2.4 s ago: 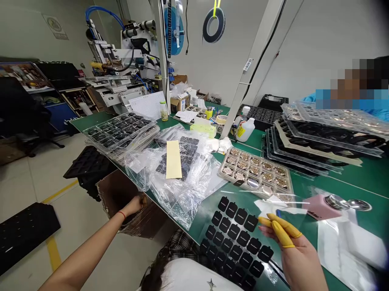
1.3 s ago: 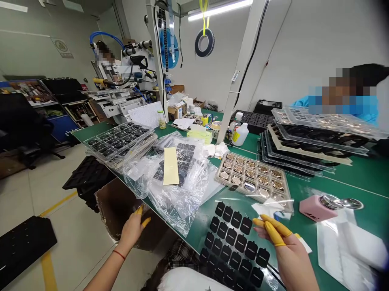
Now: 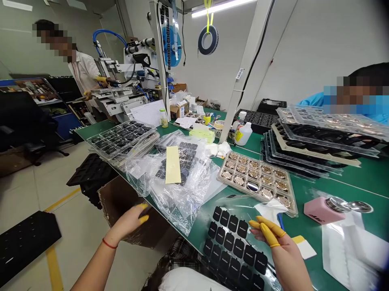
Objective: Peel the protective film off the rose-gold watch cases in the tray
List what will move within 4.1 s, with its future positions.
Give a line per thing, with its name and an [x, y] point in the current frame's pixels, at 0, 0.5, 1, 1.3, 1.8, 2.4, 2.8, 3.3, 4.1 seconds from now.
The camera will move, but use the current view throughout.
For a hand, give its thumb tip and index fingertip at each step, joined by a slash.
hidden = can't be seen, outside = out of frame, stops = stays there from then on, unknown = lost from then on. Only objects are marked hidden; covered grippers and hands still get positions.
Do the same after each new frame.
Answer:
clear sheet of black stickers: [235, 248] [239, 252] [234, 250] [233, 251] [235, 251] [233, 253] [236, 253] [240, 260] [246, 263]
yellow paper strip: [173, 164] [173, 164] [172, 165] [171, 165] [150, 160] [147, 167] stops
clear plastic bag of black sticker sheets: [184, 164] [184, 164] [184, 164] [184, 164] [184, 164] [184, 164] [184, 164] [184, 166] [198, 181]
left hand: [148, 216]/[150, 209] [176, 183]/[176, 174] unknown
right hand: [260, 223]/[256, 218] [266, 228]/[261, 223] [255, 224]/[252, 217] [255, 223]/[251, 217] [257, 221]/[255, 213] [253, 221]/[253, 214] [257, 223]/[257, 216] [263, 228]/[261, 221] [270, 237]/[268, 227]

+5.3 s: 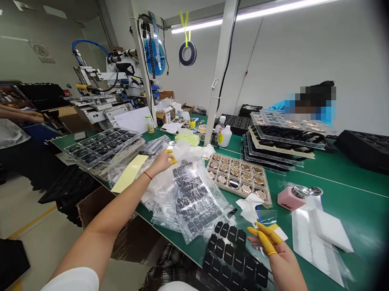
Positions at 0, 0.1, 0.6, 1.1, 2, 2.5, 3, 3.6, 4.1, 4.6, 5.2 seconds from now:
clear sheet of black stickers: [234, 258] [235, 256] [231, 256] [232, 259] [277, 288] [258, 272] [259, 265] hidden hidden [204, 179] hidden
clear plastic bag of black sticker sheets: [193, 196] [190, 188] [175, 164] [175, 138] [200, 170] [200, 176] [203, 176] [205, 180] [199, 182] [198, 179] [202, 186]
left hand: [177, 161]/[175, 160] [171, 150]/[170, 151] [152, 145]/[154, 141] [158, 142]/[154, 130] [209, 200]/[210, 202] [211, 206]/[209, 210] [206, 203]/[207, 206] [211, 212]/[214, 211] [211, 214]/[213, 215] [212, 221]/[215, 222] [154, 171]/[157, 170]
right hand: [257, 234]/[255, 225] [258, 232]/[255, 225] [254, 231]/[252, 223] [258, 233]/[256, 225] [297, 252]/[287, 230] [273, 220]/[264, 213] [250, 229]/[245, 223] unknown

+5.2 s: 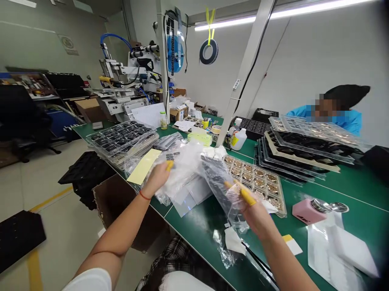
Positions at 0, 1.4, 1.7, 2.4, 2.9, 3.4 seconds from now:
yellow paper strip: [144, 166] [165, 161] [195, 188] [215, 198] [211, 211] [204, 193]
clear plastic bag of black sticker sheets: [222, 186] [213, 187] [216, 190] [220, 198] [214, 197] [222, 192]
left hand: [170, 165]/[172, 165] [168, 164]/[168, 162] [190, 184]/[184, 173] [206, 189]/[199, 180] [217, 196]/[215, 188] [207, 183]/[207, 184]
right hand: [239, 194]/[234, 183] [239, 202]/[240, 203] [232, 199]/[235, 200] [240, 199]/[242, 196] [222, 206]/[215, 201] [233, 190]/[228, 185]

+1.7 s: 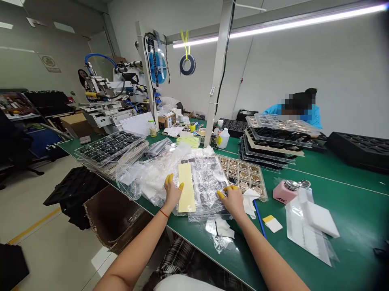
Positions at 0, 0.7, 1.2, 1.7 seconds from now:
yellow paper strip: [186, 187] [206, 193] [202, 204] [195, 189]
clear plastic bag of black sticker sheets: [205, 186] [210, 192] [203, 191] [210, 186]
left hand: [181, 184]/[175, 174] [195, 185]/[189, 178] [205, 189]/[203, 184] [196, 179]/[197, 181]
right hand: [220, 191]/[223, 192] [227, 191]/[229, 188] [210, 198]/[204, 195] [219, 182]/[216, 180]

